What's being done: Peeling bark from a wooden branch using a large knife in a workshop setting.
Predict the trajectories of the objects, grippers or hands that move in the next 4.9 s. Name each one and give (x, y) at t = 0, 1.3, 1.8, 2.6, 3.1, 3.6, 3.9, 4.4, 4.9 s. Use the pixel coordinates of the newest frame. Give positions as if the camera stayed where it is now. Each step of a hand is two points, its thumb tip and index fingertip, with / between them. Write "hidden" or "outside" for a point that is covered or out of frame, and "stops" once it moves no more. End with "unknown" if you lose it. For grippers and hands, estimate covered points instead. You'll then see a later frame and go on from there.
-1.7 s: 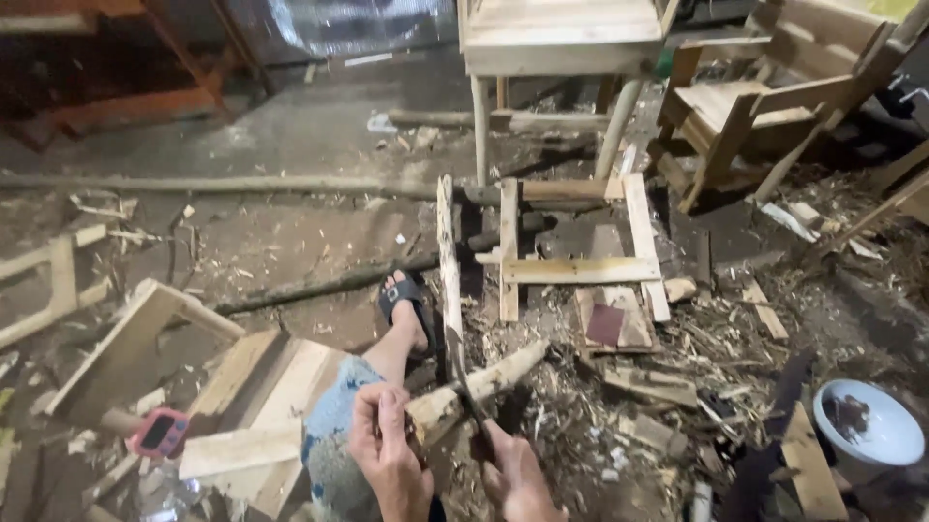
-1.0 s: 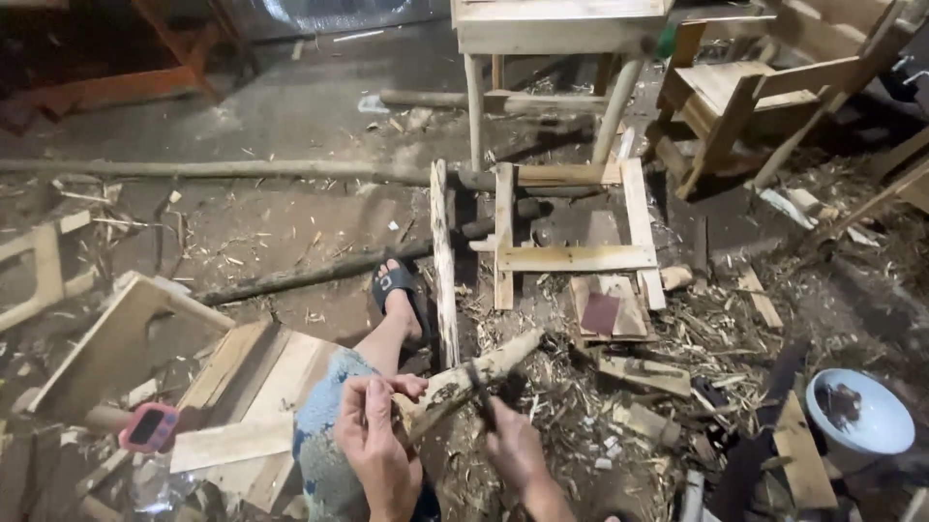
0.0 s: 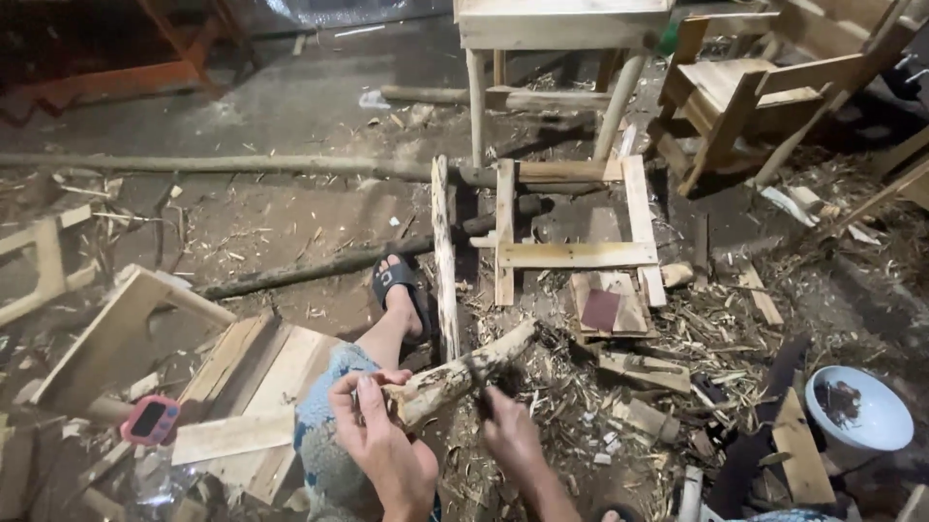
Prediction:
short partly peeled branch: (457, 377) (473, 372) (475, 376) (475, 387) (475, 419) (492, 468) (483, 455) (488, 380) (468, 362)
large dark knife: (479, 386) (469, 396) (444, 402) (450, 409) (476, 401) (580, 391) (591, 403) (589, 411) (577, 375)
left hand: (366, 382)/(370, 378) (397, 378)/(417, 381) (398, 384)/(414, 391) (398, 388)/(415, 400) (388, 408)/(415, 411) (379, 425)/(404, 425) (362, 409)/(384, 407) (398, 299)/(401, 283) (367, 307)/(384, 316)
right hand: (486, 415)/(468, 403) (489, 464)/(480, 418) (481, 485)/(460, 448) (485, 485)/(471, 440) (501, 453)/(493, 406) (563, 445)/(553, 456) (574, 453)/(564, 474) (577, 465)/(565, 455) (570, 418)/(561, 424)

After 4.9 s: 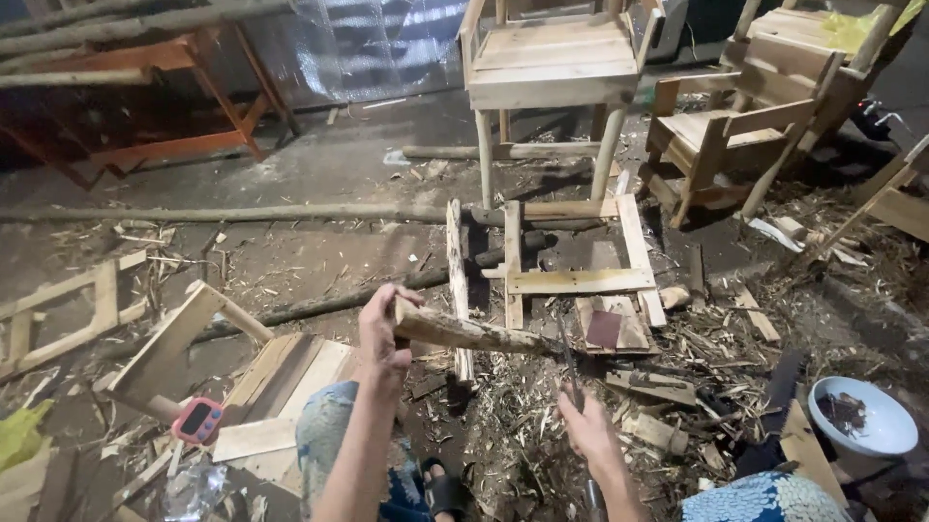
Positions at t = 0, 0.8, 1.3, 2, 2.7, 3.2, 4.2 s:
short partly peeled branch: (472, 335) (448, 347) (448, 346) (447, 343) (445, 344) (455, 336) (451, 336)
large dark knife: (568, 362) (468, 362) (466, 362) (475, 362) (490, 371) (447, 363) (450, 358)
left hand: (392, 291)/(406, 297) (361, 339)/(373, 335) (367, 340)/(384, 339) (373, 339)/(387, 333) (367, 340)/(382, 341) (394, 336)/(404, 342) (389, 341)/(399, 345)
right hand: (563, 399)/(556, 407) (481, 392)/(478, 403) (481, 402)/(475, 398) (492, 405)/(489, 401) (497, 394)/(498, 411) (472, 403)/(473, 407) (484, 393)/(469, 389)

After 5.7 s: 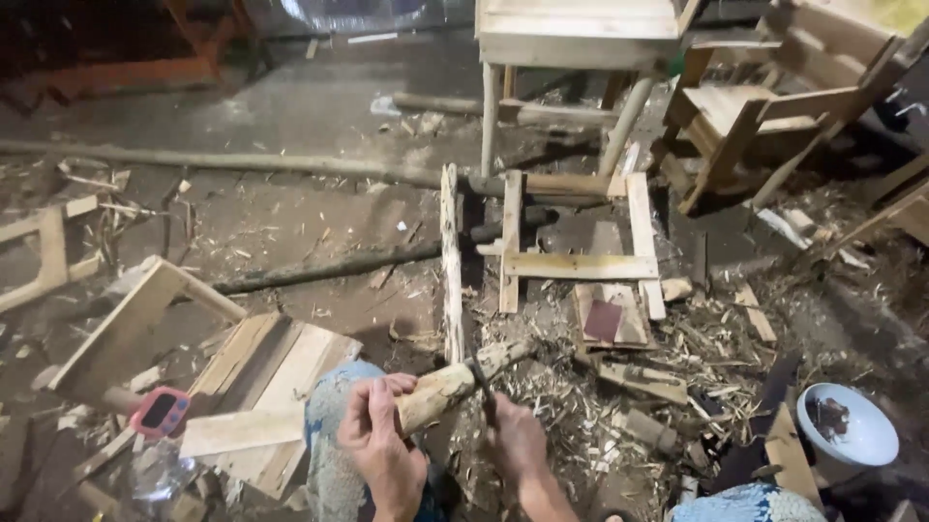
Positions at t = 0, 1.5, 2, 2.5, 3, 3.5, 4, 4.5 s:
large dark knife: (479, 380) (478, 380) (478, 377) (487, 386) (501, 368) (462, 372) (448, 402) (444, 401)
left hand: (384, 385)/(397, 392) (408, 388)/(420, 396) (403, 383)/(414, 390) (409, 384)/(420, 393) (386, 385)/(398, 392) (399, 389)/(408, 386) (388, 390)/(400, 383) (398, 401)/(408, 393)
right hand: (489, 414)/(493, 413) (490, 426)/(494, 418) (494, 422)/(495, 416) (499, 414)/(500, 420) (502, 408)/(511, 410) (480, 424)/(477, 429) (468, 465)/(457, 423) (463, 433)/(457, 427)

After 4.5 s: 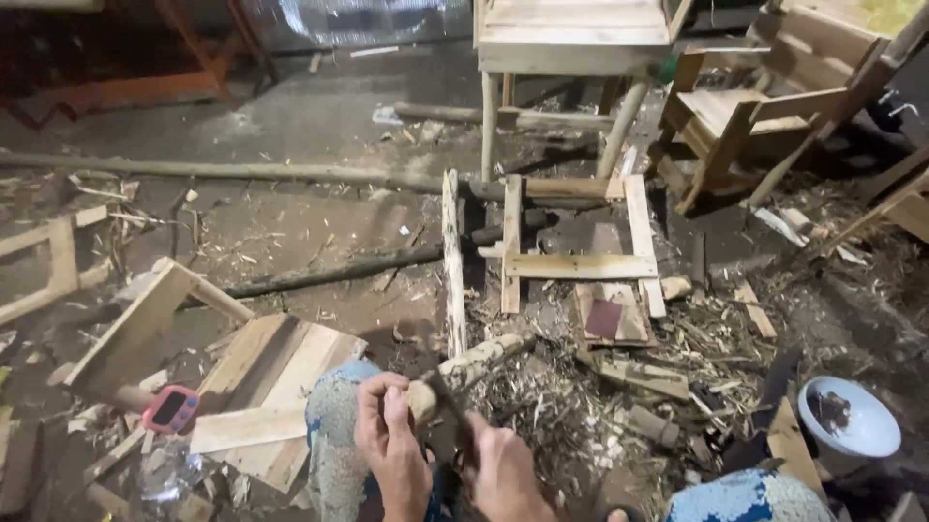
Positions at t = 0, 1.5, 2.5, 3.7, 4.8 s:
short partly peeled branch: (462, 370) (473, 367) (465, 377) (466, 368) (443, 377)
large dark knife: (446, 399) (458, 403) (467, 378) (472, 365) (541, 405)
left hand: (399, 396)/(410, 388) (406, 402)/(415, 398) (407, 406)/(418, 406) (391, 399)/(400, 396) (466, 369)/(450, 359)
right hand: (465, 429)/(459, 424) (475, 444)/(474, 432) (482, 426)/(481, 432) (486, 388)/(480, 417) (540, 420)/(535, 431)

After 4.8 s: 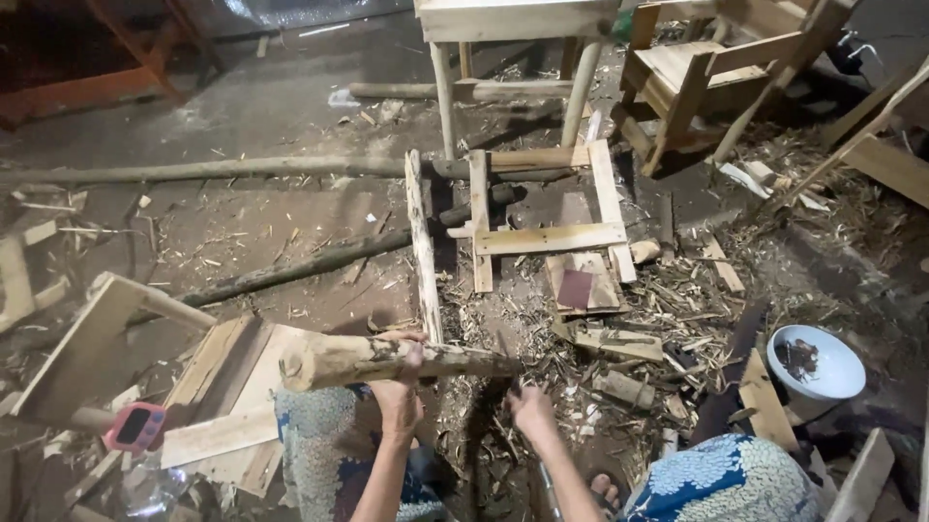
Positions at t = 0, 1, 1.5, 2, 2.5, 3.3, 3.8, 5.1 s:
short partly peeled branch: (399, 361) (399, 357) (399, 361) (405, 361) (403, 364) (295, 422) (286, 424) (317, 379)
large dark knife: (514, 377) (461, 361) (468, 369) (477, 371) (484, 371) (500, 353) (482, 356) (542, 358)
left hand: (421, 351)/(406, 342) (416, 352)/(403, 341) (423, 352)/(412, 343) (423, 356)/(413, 344) (447, 359)/(436, 342) (282, 424)/(287, 391) (279, 422)/(277, 388) (352, 355)/(333, 345)
right hand: (514, 392)/(511, 403) (478, 403)/(472, 386) (484, 402)/(480, 392) (490, 407)/(489, 405) (494, 400)/(492, 399) (512, 400)/(506, 406) (502, 397)/(496, 407) (532, 385)/(534, 400)

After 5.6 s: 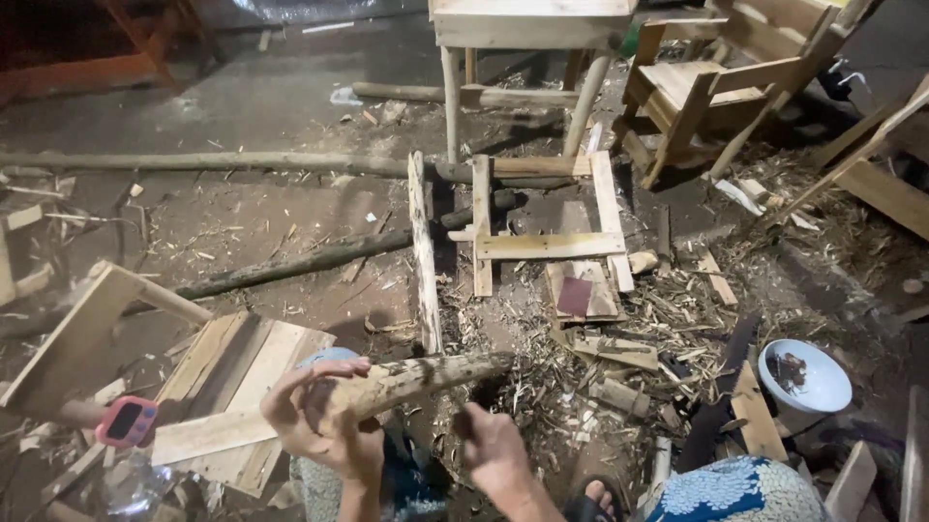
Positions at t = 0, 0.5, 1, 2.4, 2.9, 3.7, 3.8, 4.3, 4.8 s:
short partly peeled branch: (411, 380) (410, 377) (409, 372) (425, 382) (418, 381) (421, 387) (423, 376) (426, 381) (429, 379)
large dark knife: (449, 386) (440, 378) (442, 375) (430, 398) (428, 393) (429, 408) (420, 410) (435, 398) (427, 418)
left hand: (349, 388)/(316, 368) (333, 404)/(337, 391) (322, 411)/(342, 388) (359, 419)/(371, 398) (349, 420)/(365, 399) (349, 419)/(366, 399) (348, 414)/(366, 397) (352, 419)/(369, 400) (357, 420)/(379, 402)
right hand: (472, 435)/(460, 426) (451, 414)/(449, 418) (457, 415)/(451, 422) (440, 459)/(434, 443) (462, 467)/(443, 439) (457, 467)/(440, 444) (460, 471)/(444, 438) (470, 468)/(446, 445) (457, 458)/(443, 459)

